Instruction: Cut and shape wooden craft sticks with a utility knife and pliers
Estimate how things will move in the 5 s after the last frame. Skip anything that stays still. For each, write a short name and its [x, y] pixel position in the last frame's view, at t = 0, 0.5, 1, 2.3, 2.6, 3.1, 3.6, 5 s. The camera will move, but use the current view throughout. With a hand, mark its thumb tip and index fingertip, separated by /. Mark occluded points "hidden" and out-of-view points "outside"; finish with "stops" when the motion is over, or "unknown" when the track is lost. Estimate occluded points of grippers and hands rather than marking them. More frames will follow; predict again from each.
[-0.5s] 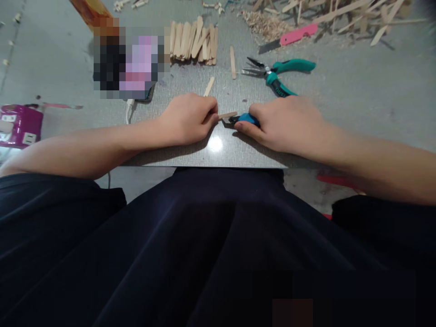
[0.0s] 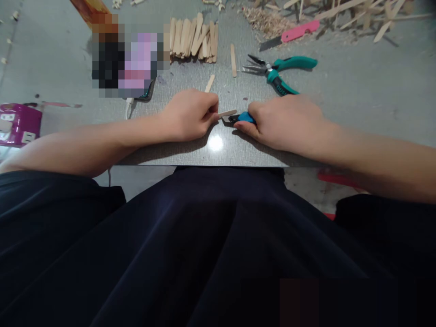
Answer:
blue utility knife: [248, 118] [248, 117] [250, 117] [248, 118] [248, 118] [249, 118] [251, 116] [270, 78]
wooden craft stick: [225, 114] [224, 114] [224, 115] [224, 116] [224, 116] [224, 116] [223, 115] [232, 119]
left hand: [214, 118]/[214, 119] [215, 117]/[211, 121] [218, 119]/[213, 122] [219, 120]/[213, 122] [219, 121]/[217, 123] [215, 120]/[211, 123] [212, 121]/[210, 123] [230, 137]/[228, 123]
right hand: [236, 124]/[253, 122] [235, 124]/[252, 124] [237, 124]/[252, 124] [235, 126]/[248, 124] [235, 126]/[250, 124] [235, 125]/[249, 125] [236, 127]/[265, 126] [224, 101]/[253, 102]

